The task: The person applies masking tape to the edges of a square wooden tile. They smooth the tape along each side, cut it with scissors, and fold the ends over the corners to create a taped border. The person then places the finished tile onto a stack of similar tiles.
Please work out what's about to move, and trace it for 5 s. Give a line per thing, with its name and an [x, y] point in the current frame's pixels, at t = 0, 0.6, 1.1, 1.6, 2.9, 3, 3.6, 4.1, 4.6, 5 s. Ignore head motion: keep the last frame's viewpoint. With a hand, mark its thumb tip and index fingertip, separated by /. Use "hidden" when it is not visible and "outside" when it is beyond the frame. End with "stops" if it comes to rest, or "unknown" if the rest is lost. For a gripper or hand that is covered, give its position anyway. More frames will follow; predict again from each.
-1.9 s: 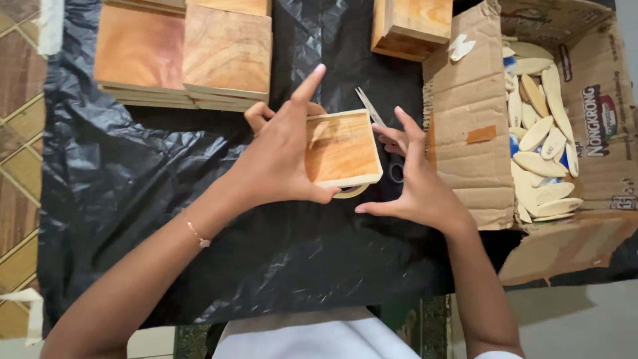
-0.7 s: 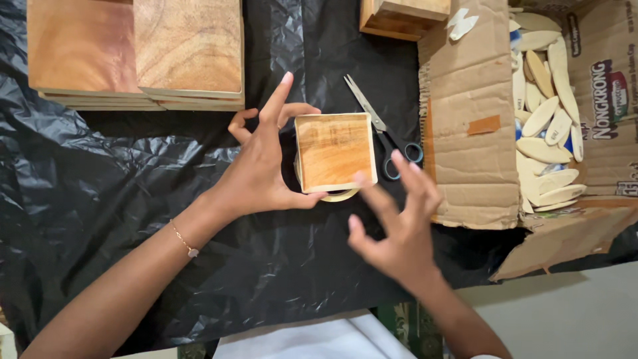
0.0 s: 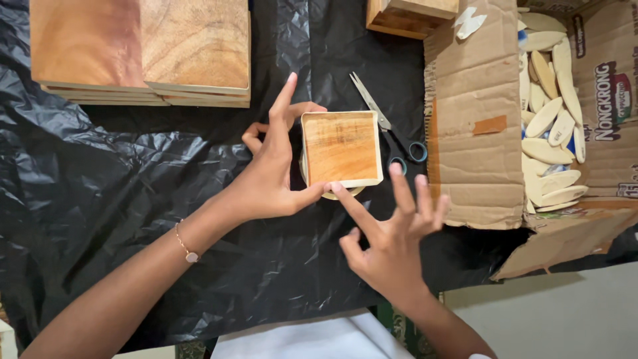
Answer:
square wooden tile with masking-taped edges: [342, 150] [338, 147] [339, 147] [339, 145] [339, 151] [340, 153] [340, 124] [325, 134] [326, 134] [330, 140]
left hand: [337, 186]/[292, 81] [327, 191]/[286, 88] [328, 197]/[285, 100] [331, 179]/[286, 93] [328, 167]/[277, 69] [323, 157]/[282, 75] [320, 144]/[305, 96] [326, 143]/[315, 116] [334, 142]/[321, 118] [335, 146]/[323, 124]
right hand: [361, 225]/[334, 188] [356, 193]/[350, 180] [361, 187]/[359, 172] [351, 192]/[347, 177] [365, 189]/[387, 153] [362, 188]/[382, 148] [357, 163]/[358, 135] [357, 134]/[347, 128] [349, 155]/[345, 121] [352, 183]/[352, 123]

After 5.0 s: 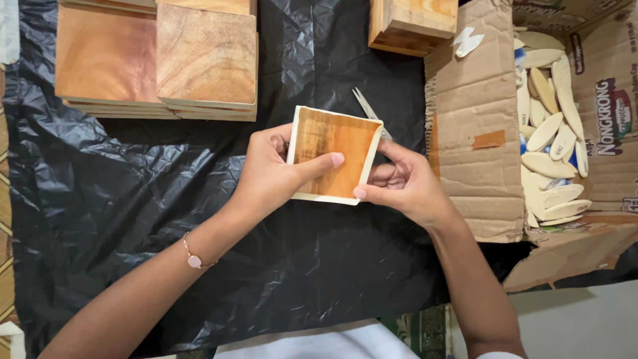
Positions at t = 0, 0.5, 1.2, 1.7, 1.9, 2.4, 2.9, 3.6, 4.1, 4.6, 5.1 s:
square wooden tile with masking-taped edges: [334, 155] [338, 167] [338, 168] [336, 173] [337, 172] [332, 178] [344, 173] [344, 171] [340, 197] [332, 202] [338, 206]
left hand: [338, 161]/[327, 139] [344, 175]/[335, 150] [346, 179]/[339, 152] [341, 183]/[334, 152] [340, 183]/[335, 147] [364, 181]/[336, 157] [347, 157]/[350, 145] [338, 155]/[345, 124] [351, 185]/[345, 173] [351, 188]/[344, 182] [351, 185]/[345, 185]
right hand: [355, 197]/[356, 138] [376, 161]/[372, 137] [384, 154]/[388, 142] [386, 160]/[390, 165] [382, 162]/[384, 138] [358, 182]/[359, 169] [376, 176]/[380, 159] [378, 172]/[382, 155] [365, 188]/[366, 171] [366, 189]/[358, 170] [371, 188]/[367, 161]

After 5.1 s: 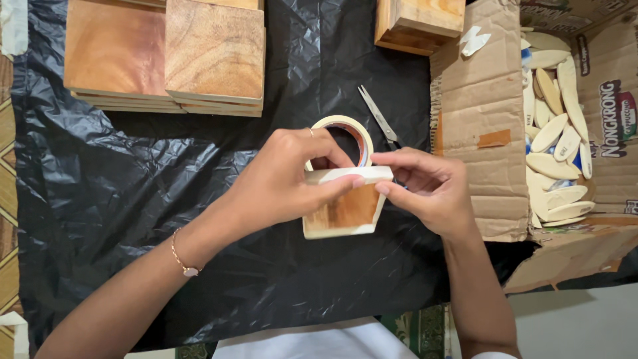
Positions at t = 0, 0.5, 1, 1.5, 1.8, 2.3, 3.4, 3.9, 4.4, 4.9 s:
square wooden tile with masking-taped edges: [345, 201] [347, 199] [350, 196] [346, 203] [344, 195] [362, 190] [376, 175] [379, 110] [374, 119] [350, 182]
left hand: [359, 180]/[353, 180] [355, 173]/[357, 170] [359, 169]/[348, 172] [366, 176]/[360, 175] [361, 161]/[353, 165] [364, 196]/[363, 169] [342, 137]/[346, 130] [344, 146]/[327, 115] [354, 166]/[338, 143] [353, 159]/[359, 103]
right hand: [378, 185]/[374, 157] [374, 187]/[376, 171] [379, 193]/[368, 163] [360, 195]/[366, 181] [363, 200]/[363, 161] [376, 196]/[395, 180] [447, 158]/[420, 107] [371, 157]/[424, 102] [404, 147]/[409, 114] [384, 160]/[381, 141]

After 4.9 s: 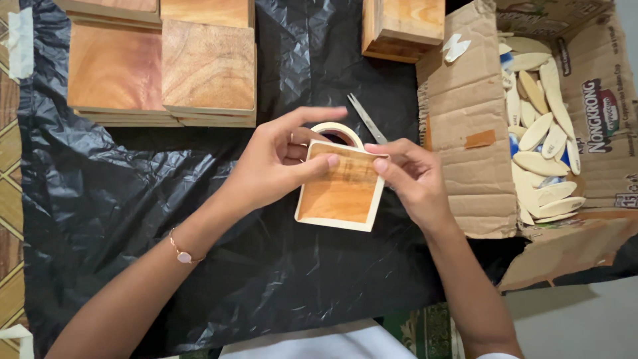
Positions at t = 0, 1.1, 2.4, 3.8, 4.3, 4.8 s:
square wooden tile with masking-taped edges: [341, 185] [335, 200] [330, 215] [348, 212] [349, 217] [351, 226]
left hand: [341, 163]/[344, 110] [338, 158]/[349, 155] [350, 192]/[353, 180] [333, 191]/[343, 174] [323, 196]/[339, 181] [315, 219]/[341, 192]
right hand: [373, 164]/[370, 145] [366, 186]/[356, 163] [358, 195]/[389, 183] [372, 180]/[402, 163] [371, 184]/[401, 165] [366, 192]/[395, 168]

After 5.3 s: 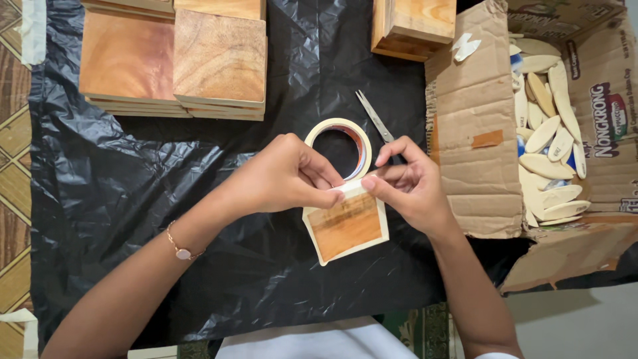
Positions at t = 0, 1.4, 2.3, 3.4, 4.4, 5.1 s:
square wooden tile with masking-taped edges: [346, 219] [375, 113] [392, 106] [391, 106] [375, 116] [377, 122]
left hand: [337, 202]/[345, 188] [324, 114]/[308, 89] [345, 146]/[346, 87] [348, 156]/[336, 158] [364, 169]/[360, 142] [366, 177]/[365, 151]
right hand: [369, 181]/[382, 164] [384, 180]/[417, 160] [405, 155]/[422, 167] [404, 159]/[420, 166] [371, 161]/[397, 137] [412, 143]/[391, 160]

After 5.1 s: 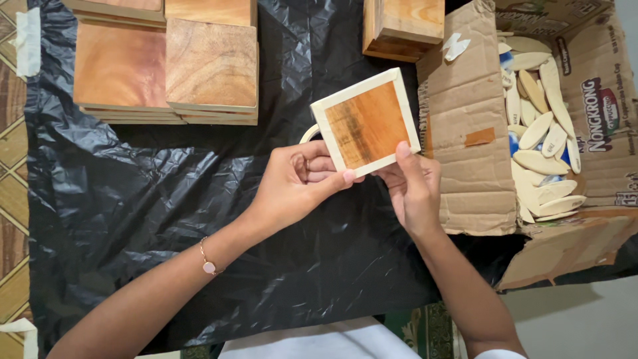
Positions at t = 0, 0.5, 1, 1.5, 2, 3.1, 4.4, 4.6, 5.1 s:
square wooden tile with masking-taped edges: [367, 123] [364, 123] [361, 124] [360, 121] [357, 128] [344, 154] [333, 130] [339, 146] [362, 161]
left hand: [357, 177]/[356, 151] [353, 173]/[352, 150] [344, 173]/[346, 149] [347, 166]/[343, 137] [338, 159]/[338, 129] [292, 95]/[331, 120] [320, 126]/[326, 100] [327, 140]/[337, 117] [349, 213]/[349, 99]
right hand: [403, 142]/[382, 160] [403, 144]/[392, 139] [404, 143]/[389, 151] [399, 144]/[381, 146] [396, 148]/[379, 151] [386, 162]/[371, 160] [357, 175]/[388, 116] [351, 203]/[397, 102] [371, 212]/[400, 118]

